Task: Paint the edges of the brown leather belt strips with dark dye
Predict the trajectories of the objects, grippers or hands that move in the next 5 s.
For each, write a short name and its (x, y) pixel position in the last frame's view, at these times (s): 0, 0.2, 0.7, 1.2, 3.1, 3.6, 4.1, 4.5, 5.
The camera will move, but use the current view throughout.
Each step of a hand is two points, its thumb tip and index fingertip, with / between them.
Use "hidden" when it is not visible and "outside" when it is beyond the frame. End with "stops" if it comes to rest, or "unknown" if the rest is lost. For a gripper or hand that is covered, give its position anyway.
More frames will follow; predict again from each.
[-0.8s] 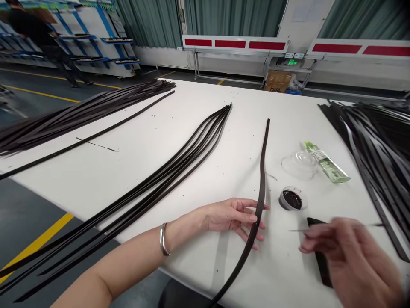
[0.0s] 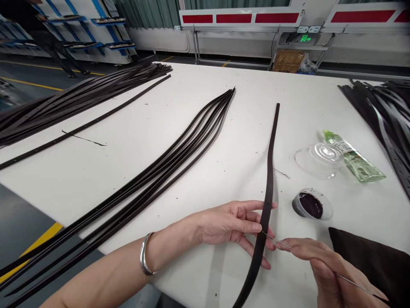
dark brown leather belt strip: (265, 218) (266, 218) (266, 218) (265, 216) (249, 214) (249, 221) (268, 207) (269, 193) (269, 193)
thin metal dye applicator rod: (327, 268) (328, 272) (328, 257) (324, 248) hidden hidden outside (359, 204) (338, 200)
left hand: (266, 230)/(281, 209) (266, 228)/(281, 207) (263, 229)/(278, 206) (264, 225)/(276, 202) (261, 175)/(267, 172) (269, 184)/(268, 180) (266, 207)/(272, 210) stops
right hand: (314, 263)/(295, 259) (310, 263)/(291, 258) (313, 252)/(293, 246) (309, 242)/(286, 238) unknown

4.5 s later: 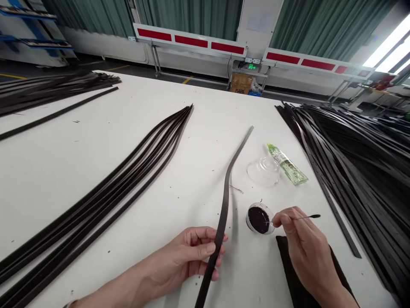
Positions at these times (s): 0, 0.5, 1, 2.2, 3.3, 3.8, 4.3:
dark brown leather belt strip: (222, 224) (222, 224) (221, 226) (224, 235) (224, 241) stops
thin metal dye applicator rod: (293, 219) (280, 217) (279, 217) (279, 215) (284, 269) (275, 272) (272, 272)
left hand: (218, 248)/(225, 241) (219, 246)/(226, 241) (217, 241)/(226, 241) (223, 256)/(229, 245) (222, 264)/(229, 248) (223, 268)/(230, 251) (223, 268)/(230, 251)
right hand: (283, 221)/(276, 230) (272, 219)/(269, 228) (272, 219)/(268, 228) (272, 217)/(267, 224) (273, 264)/(254, 265) (261, 267)/(246, 272) (260, 264)/(244, 270)

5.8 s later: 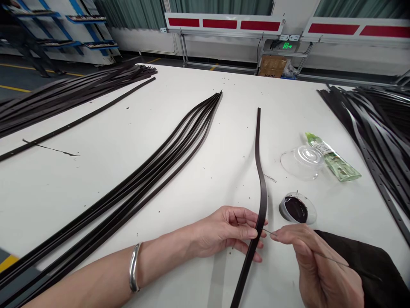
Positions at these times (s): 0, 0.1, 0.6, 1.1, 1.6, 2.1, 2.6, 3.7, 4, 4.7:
dark brown leather belt strip: (262, 216) (262, 216) (259, 215) (264, 226) (259, 213) (261, 207) (261, 207) (262, 218) stops
thin metal dye applicator rod: (319, 254) (319, 256) (322, 254) (305, 207) (366, 217) (326, 207) (353, 208) (325, 259) (323, 259) (319, 263)
left hand: (263, 236)/(267, 225) (262, 236)/(267, 225) (259, 233)/(265, 224) (258, 253)/(268, 245) (258, 235)/(262, 230) (260, 232)/(262, 228) (259, 232)/(263, 229) (260, 241)/(264, 233) (260, 242)/(265, 234) (262, 241)/(268, 235)
right hand: (298, 244)/(281, 243) (297, 244)/(280, 243) (303, 242)/(285, 229) (274, 195)/(278, 196) (349, 210)/(329, 200) (313, 206)/(306, 215) (337, 205)/(319, 215) (302, 247)/(283, 247) (300, 246)/(281, 246) (295, 250)/(279, 250)

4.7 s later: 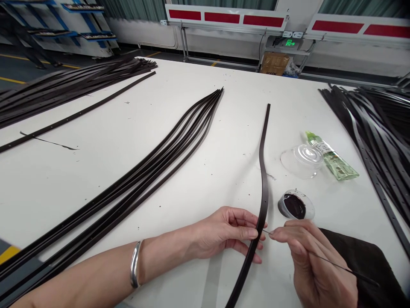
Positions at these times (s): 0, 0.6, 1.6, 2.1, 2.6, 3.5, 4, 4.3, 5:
thin metal dye applicator rod: (317, 256) (316, 256) (311, 212) (338, 205) (318, 201) (334, 254) (323, 256) (320, 260) (319, 260)
left hand: (262, 236)/(268, 230) (262, 234)/(265, 229) (263, 249)/(271, 243) (262, 234)/(266, 233) (261, 234)/(265, 232) (262, 238)/(266, 231) (262, 240)/(269, 231) stops
right hand: (294, 244)/(279, 244) (292, 243)/(275, 241) (282, 202)/(289, 197) (322, 202)/(309, 209) (305, 201)/(300, 209) (311, 245)/(290, 248) (299, 244)/(283, 248) (293, 245)/(276, 247) (292, 246)/(275, 247)

